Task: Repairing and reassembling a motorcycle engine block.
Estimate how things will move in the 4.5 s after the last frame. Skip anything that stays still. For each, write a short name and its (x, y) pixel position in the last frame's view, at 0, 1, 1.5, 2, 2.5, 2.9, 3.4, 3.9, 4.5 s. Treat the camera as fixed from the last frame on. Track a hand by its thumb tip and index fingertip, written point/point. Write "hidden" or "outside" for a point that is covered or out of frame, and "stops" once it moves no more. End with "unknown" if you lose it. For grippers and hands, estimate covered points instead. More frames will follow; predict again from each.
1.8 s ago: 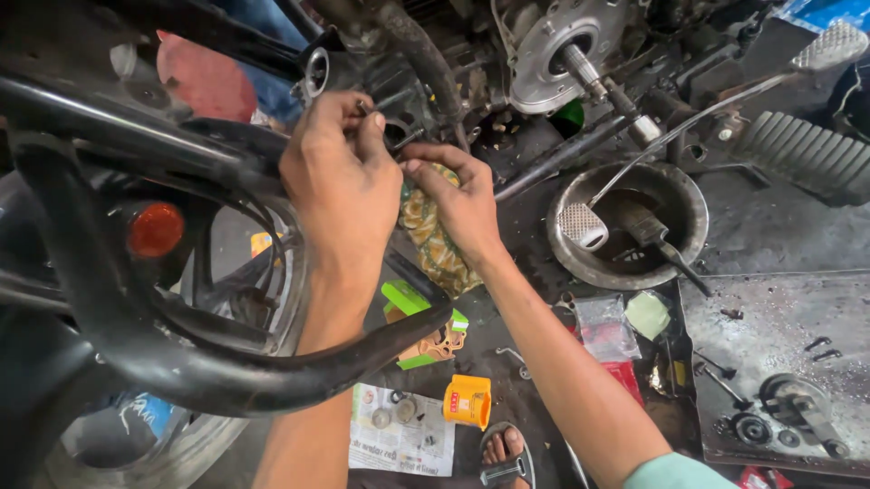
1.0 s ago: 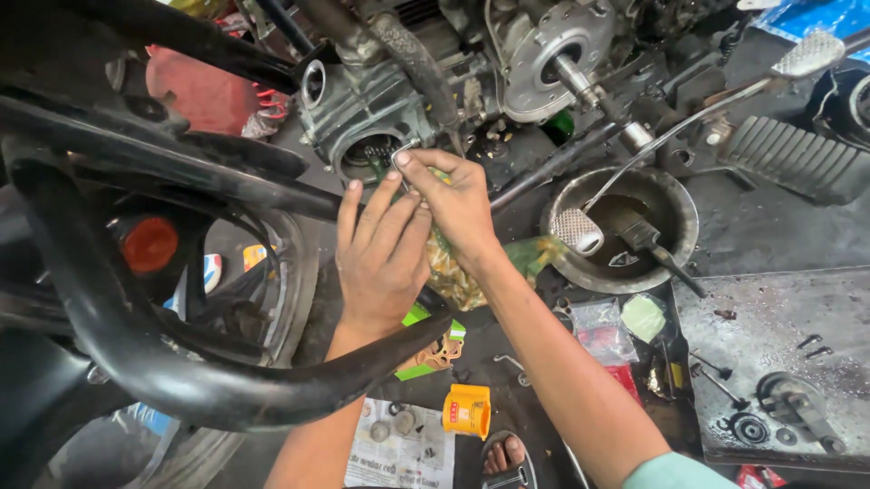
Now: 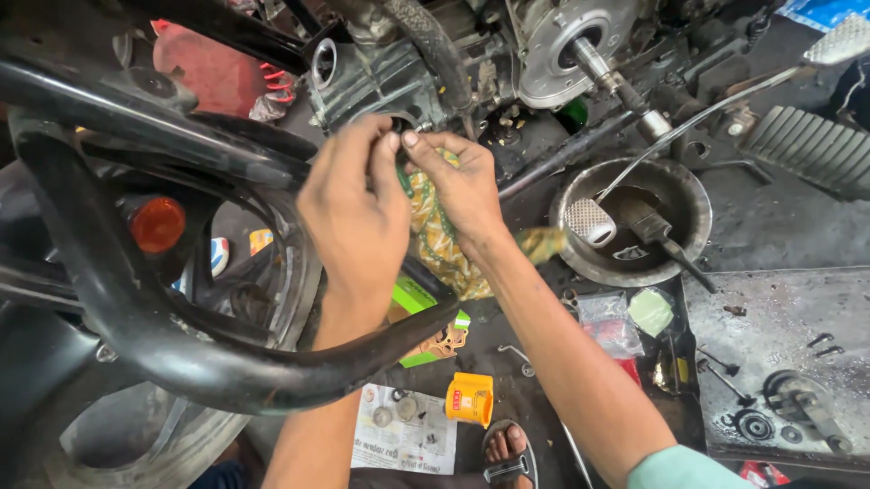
green and yellow patterned rag: (438, 242) (451, 249) (457, 259) (459, 253) (451, 254) (445, 254) (452, 246) (448, 248) (467, 270)
small silver wrench: hidden hidden (413, 152) (404, 151) (403, 150) (405, 150) (400, 144) (397, 149) (394, 151)
left hand: (383, 138)/(381, 121) (422, 204)/(436, 179) (430, 215)/(433, 185) (424, 212)/(431, 187) (414, 213)/(419, 189) (409, 209)/(419, 182) (409, 206)/(415, 180) (411, 200)/(413, 188) (411, 209)/(407, 179)
right hand: (410, 140)/(401, 145) (416, 137)/(409, 145) (409, 139)/(402, 147) (420, 157)/(405, 147) (411, 167)/(388, 140) (423, 177)/(399, 135) (418, 186)/(390, 129) (416, 157)/(395, 141) (424, 210)/(414, 180)

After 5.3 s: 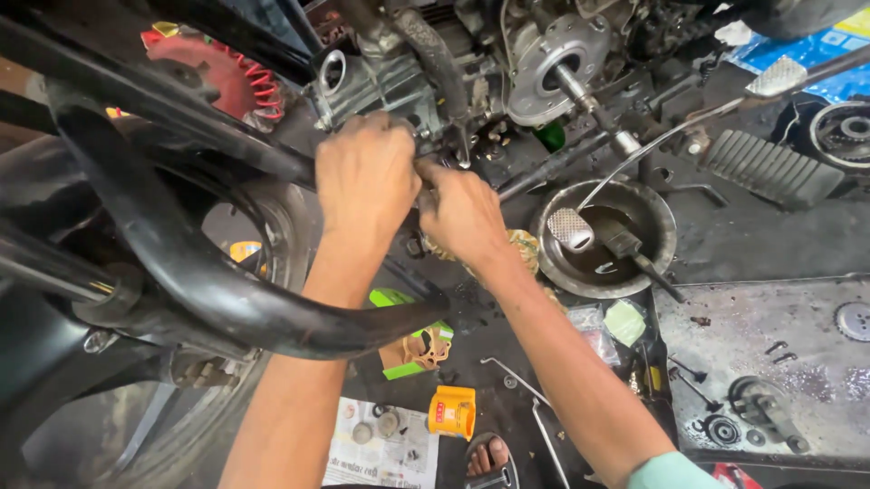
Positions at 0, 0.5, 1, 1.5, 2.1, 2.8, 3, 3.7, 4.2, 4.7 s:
green and yellow patterned rag: (517, 254) (441, 279) (440, 281) (461, 277) (474, 296) (464, 296) (471, 292) (464, 290) (513, 248) (468, 293)
left hand: (398, 160)/(394, 147) (413, 165)/(395, 145) (403, 152)/(392, 143) (406, 147)/(389, 147) (404, 153)/(393, 152) (403, 147)/(385, 136) (407, 143)/(389, 137) (401, 150)/(387, 142) (407, 144)/(398, 143) (407, 156)/(393, 144)
right hand: (425, 195)/(416, 165) (411, 212)/(402, 205) (419, 208)/(411, 214) (428, 196)/(422, 186) (421, 201)/(437, 185) (418, 201)/(406, 216) (425, 207)/(424, 190) (421, 211)/(422, 204) (428, 192)/(420, 171) (420, 208)/(413, 213)

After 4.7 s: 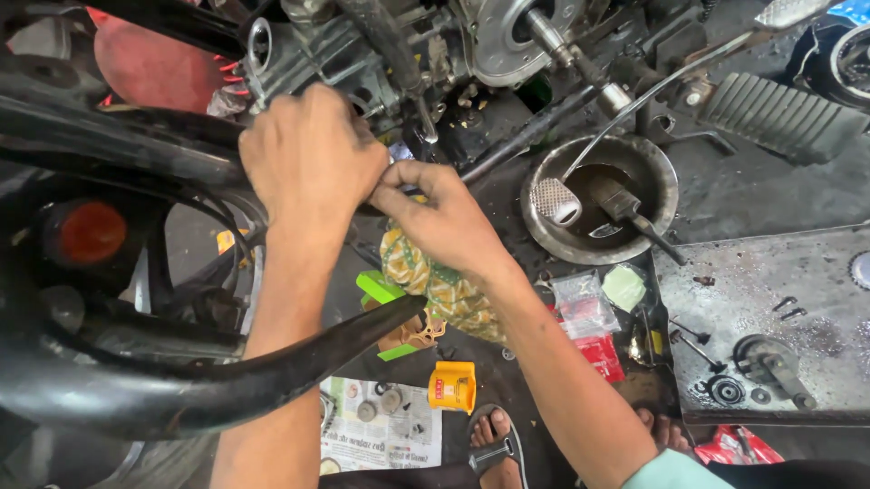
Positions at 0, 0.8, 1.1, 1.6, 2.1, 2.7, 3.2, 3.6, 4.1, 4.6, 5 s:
green and yellow patterned rag: (438, 283) (442, 275) (431, 273) (419, 231) (445, 284) (497, 226) (423, 270) (430, 252) (436, 278) (449, 274) (495, 227)
small silver wrench: hidden (398, 183) (391, 186) (388, 173) (386, 160) hidden hidden hidden (388, 162) stops
right hand: (375, 194)/(371, 198) (385, 190)/(391, 181) (380, 198)/(387, 193) (391, 163)/(379, 140) (378, 195)/(374, 198) (391, 173)/(382, 154) (384, 196)/(386, 191) (392, 171)/(387, 156) (384, 196)/(382, 193) (389, 192)/(386, 192) (385, 173)/(378, 152)

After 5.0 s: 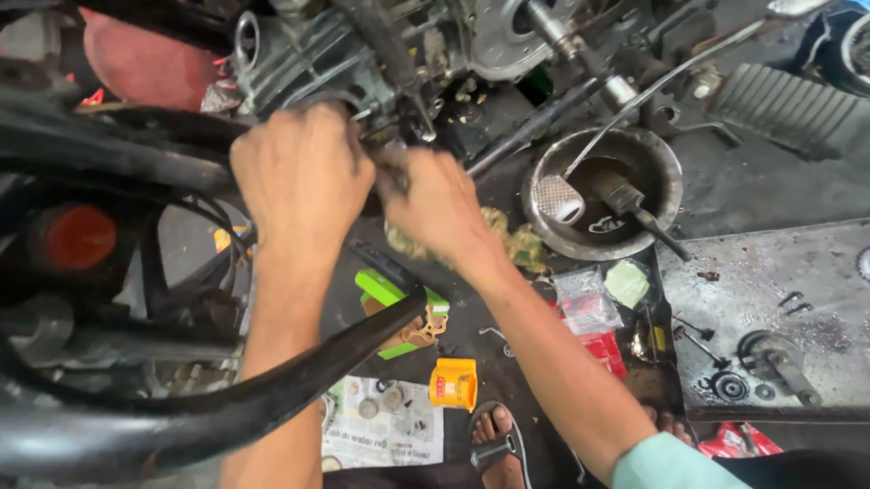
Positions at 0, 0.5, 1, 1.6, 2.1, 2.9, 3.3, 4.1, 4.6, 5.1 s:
green and yellow patterned rag: (495, 234) (450, 300) (518, 264) (459, 294) (516, 249) (425, 271) (476, 331) (501, 207) (435, 262) (396, 262)
left hand: (348, 126)/(335, 131) (352, 124)/(336, 122) (357, 123)/(340, 119) (352, 123)/(337, 122) (353, 127)/(334, 124) (349, 131)/(349, 125) (336, 138)/(313, 124) (349, 143)/(335, 132) (344, 143)/(338, 137) (356, 142)/(333, 127)
right hand: (383, 179)/(375, 157) (388, 203)/(382, 208) (389, 178)/(381, 156) (385, 200)/(381, 196) (384, 196)/(380, 185) (394, 203)/(404, 175) (494, 329)/(491, 299) (496, 165)/(486, 130) (413, 191)/(420, 194) (376, 197)/(365, 205)

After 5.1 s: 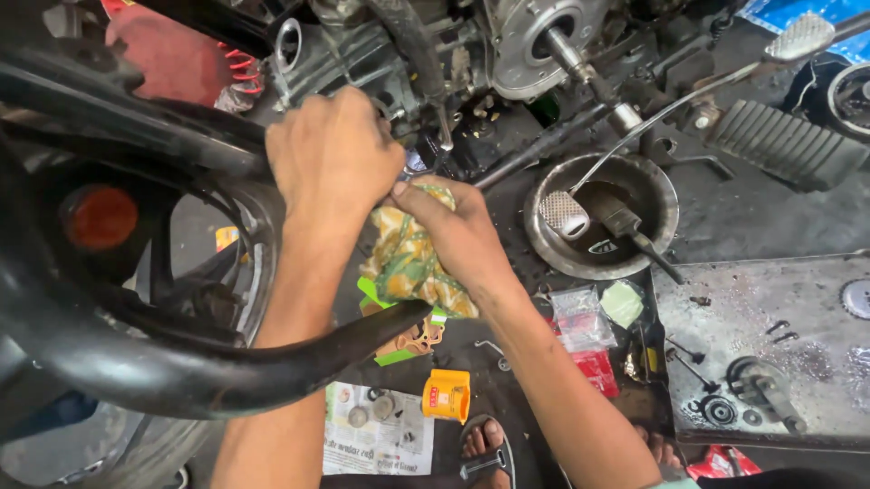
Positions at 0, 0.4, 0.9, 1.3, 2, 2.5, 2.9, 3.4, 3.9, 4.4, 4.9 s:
green and yellow patterned rag: (415, 255) (459, 275) (444, 275) (451, 274) (430, 261) (443, 253) (440, 244) (441, 274) (452, 270) (532, 242) (433, 266)
right hand: (401, 191)/(388, 199) (405, 194)/(404, 185) (403, 206)/(398, 202) (410, 198)/(407, 191) (397, 194)/(387, 195) (411, 184)/(401, 162) (406, 183)/(399, 158) (395, 199)/(391, 192) (403, 196)/(398, 190) (410, 198)/(407, 177) (410, 198)/(406, 195)

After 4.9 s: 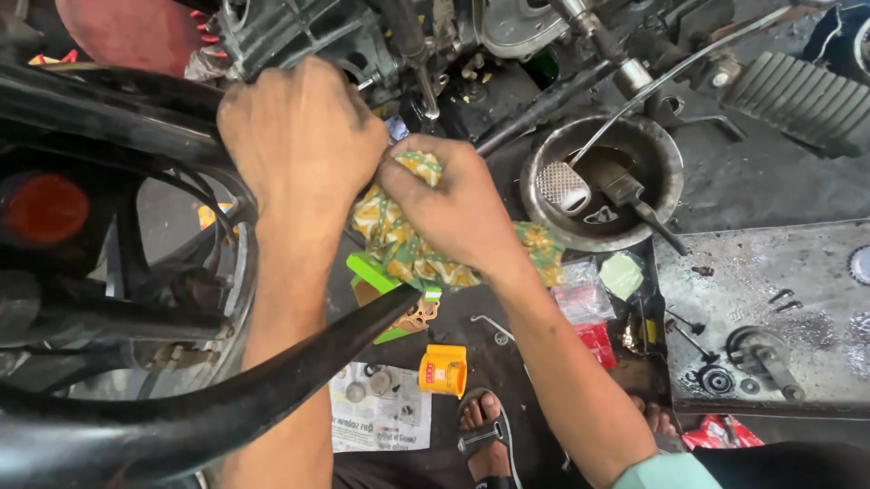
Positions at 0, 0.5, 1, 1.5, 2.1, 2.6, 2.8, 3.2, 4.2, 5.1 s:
green and yellow patterned rag: (415, 250) (416, 253) (422, 219) (410, 257) (429, 221) (415, 252) (429, 250) (419, 215) (414, 250) hidden
left hand: (346, 98)/(331, 97) (338, 86)/(327, 88) (353, 90)/(336, 96) (347, 94)/(329, 99) (355, 86)/(347, 84) (347, 85)/(326, 83) (352, 85)/(341, 86) (354, 91)/(341, 87) (346, 88)/(322, 78) (457, 253)/(438, 227)
right hand: (385, 175)/(382, 171) (380, 173)/(381, 166) (390, 151)/(379, 121) (384, 183)/(383, 167) (391, 148)/(383, 118) (389, 182)/(389, 168) (386, 176)/(392, 157) (384, 158)/(379, 136) (387, 164)/(387, 146) (365, 105)/(400, 113)

